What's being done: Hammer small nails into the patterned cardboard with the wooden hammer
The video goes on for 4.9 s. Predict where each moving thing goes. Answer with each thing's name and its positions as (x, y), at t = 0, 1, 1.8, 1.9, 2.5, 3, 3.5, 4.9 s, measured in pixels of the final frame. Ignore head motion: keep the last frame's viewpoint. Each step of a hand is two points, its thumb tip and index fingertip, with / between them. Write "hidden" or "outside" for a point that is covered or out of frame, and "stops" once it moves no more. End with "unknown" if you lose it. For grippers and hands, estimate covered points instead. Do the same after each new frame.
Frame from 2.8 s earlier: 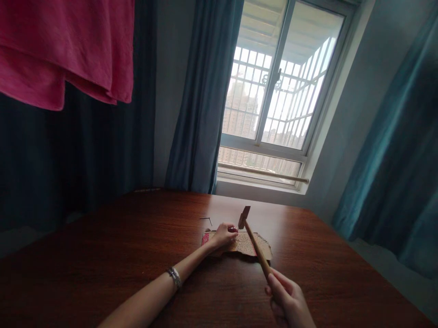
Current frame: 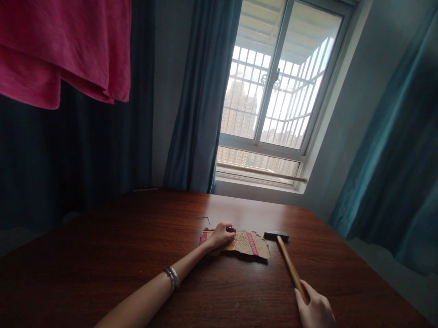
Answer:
small metal nail: (203, 217) (205, 217) (219, 206) (229, 207) (245, 221) (239, 230) (238, 231) (236, 233)
left hand: (235, 234)/(236, 233) (202, 216)/(202, 217) (216, 210)/(216, 211) (225, 211)/(225, 213) (237, 217)/(237, 217) (235, 221)/(236, 221) (238, 231)/(238, 225) (237, 232)/(238, 232)
right hand: (301, 290)/(302, 283) (257, 231)/(255, 231) (252, 226)/(248, 222) (249, 225)/(246, 221) (246, 224)/(242, 225) (240, 230)/(236, 231) (239, 233)/(236, 234) (296, 282)/(296, 281)

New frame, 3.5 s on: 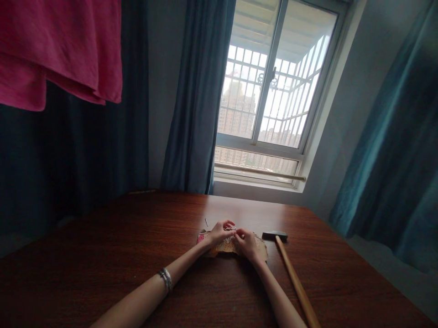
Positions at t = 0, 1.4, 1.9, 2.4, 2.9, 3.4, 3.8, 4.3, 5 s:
wooden-handled hammer: (292, 272) (288, 265) (256, 245) (249, 247) (249, 245) (252, 246) (283, 257) (288, 263) (289, 262)
left hand: (235, 232)/(235, 226) (234, 233)/(235, 233) (233, 233)/(235, 233) (233, 234)/(234, 233) (233, 234)/(234, 234) (233, 234)/(234, 234) (233, 234)/(235, 234) (233, 234)/(234, 234) (222, 212)/(222, 215)
right hand: (236, 234)/(233, 235) (294, 283)/(295, 282) (269, 267)/(264, 273) (261, 269)/(258, 279) (261, 268)/(257, 279) (266, 271)/(260, 271) (290, 275)/(290, 270) (297, 281)/(294, 275) (291, 266)/(290, 258)

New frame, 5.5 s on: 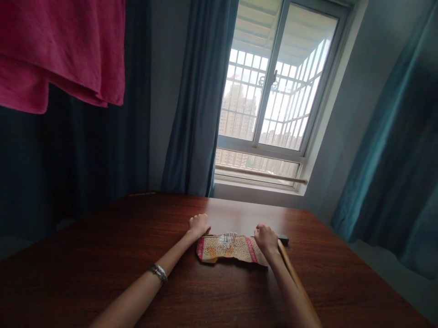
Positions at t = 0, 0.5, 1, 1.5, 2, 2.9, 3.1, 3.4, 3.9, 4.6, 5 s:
wooden-handled hammer: (292, 272) (292, 272) (292, 272) (292, 272) (292, 272) (292, 272) (292, 272) (292, 272) (292, 272) (289, 265) (262, 251)
small metal nail: hidden hidden (236, 218) (243, 221) (240, 233) (238, 236) stops
right hand: (259, 229)/(259, 230) (255, 232)/(253, 233) (242, 225)/(238, 221) (244, 226)/(241, 222) (241, 234)/(238, 234) (239, 237)/(235, 238) (239, 238)/(236, 239) (239, 239)/(236, 240) (248, 236)/(246, 234) (296, 281)/(295, 279) (277, 269)/(275, 285)

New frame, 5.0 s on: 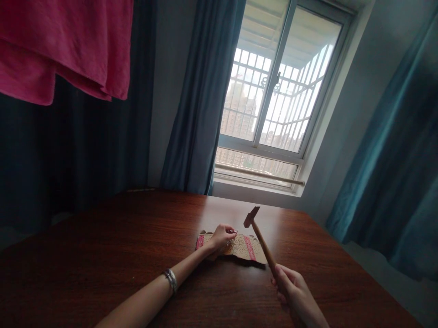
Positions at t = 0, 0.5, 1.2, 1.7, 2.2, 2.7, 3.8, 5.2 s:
wooden-handled hammer: (264, 248) (256, 248) (255, 247) (255, 247) (256, 247) (256, 246) (270, 247) (278, 255)
left hand: (237, 235)/(237, 234) (236, 235)/(237, 235) (235, 236)/(236, 236) (236, 236)/(237, 236) (235, 237)/(236, 238) (235, 236)/(235, 237) (234, 237)/(235, 238) (230, 218)/(234, 220)
right hand: (276, 266)/(274, 282) (268, 267)/(266, 284) (267, 268)/(266, 286) (266, 267)/(265, 283) (266, 266)/(264, 281) (266, 266)/(264, 281) (275, 267)/(274, 268) (286, 272)/(283, 267)

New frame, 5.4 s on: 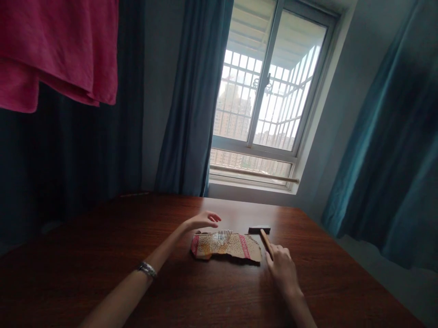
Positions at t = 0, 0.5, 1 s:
wooden-handled hammer: (270, 251) (276, 260) (276, 260)
left hand: (220, 223)/(222, 220) (215, 252)/(222, 231) (217, 252)/(221, 234)
right hand: (272, 256)/(271, 251) (231, 254)/(236, 229) (231, 254)/(234, 231)

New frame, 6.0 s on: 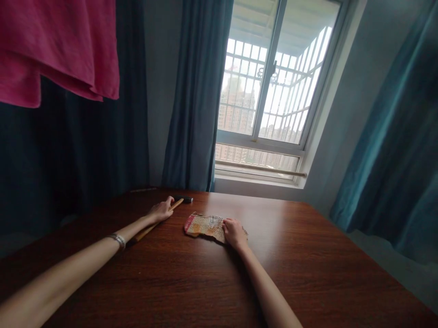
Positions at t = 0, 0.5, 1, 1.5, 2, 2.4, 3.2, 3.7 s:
patterned cardboard piece: (213, 229) (185, 234) (186, 236) stops
left hand: (173, 211)/(174, 202) (173, 212)/(175, 204) (177, 223)/(180, 224) (182, 231)/(182, 233) (180, 230)/(182, 232) (178, 227)/(180, 228) (182, 218)/(179, 224) (181, 231)/(182, 231)
right hand: (225, 225)/(223, 227) (202, 228)/(196, 230) (201, 228)/(196, 229) (196, 231)/(193, 232) (197, 228)/(195, 230) (203, 218)/(202, 220) (199, 220)/(200, 222) (197, 228)/(193, 228)

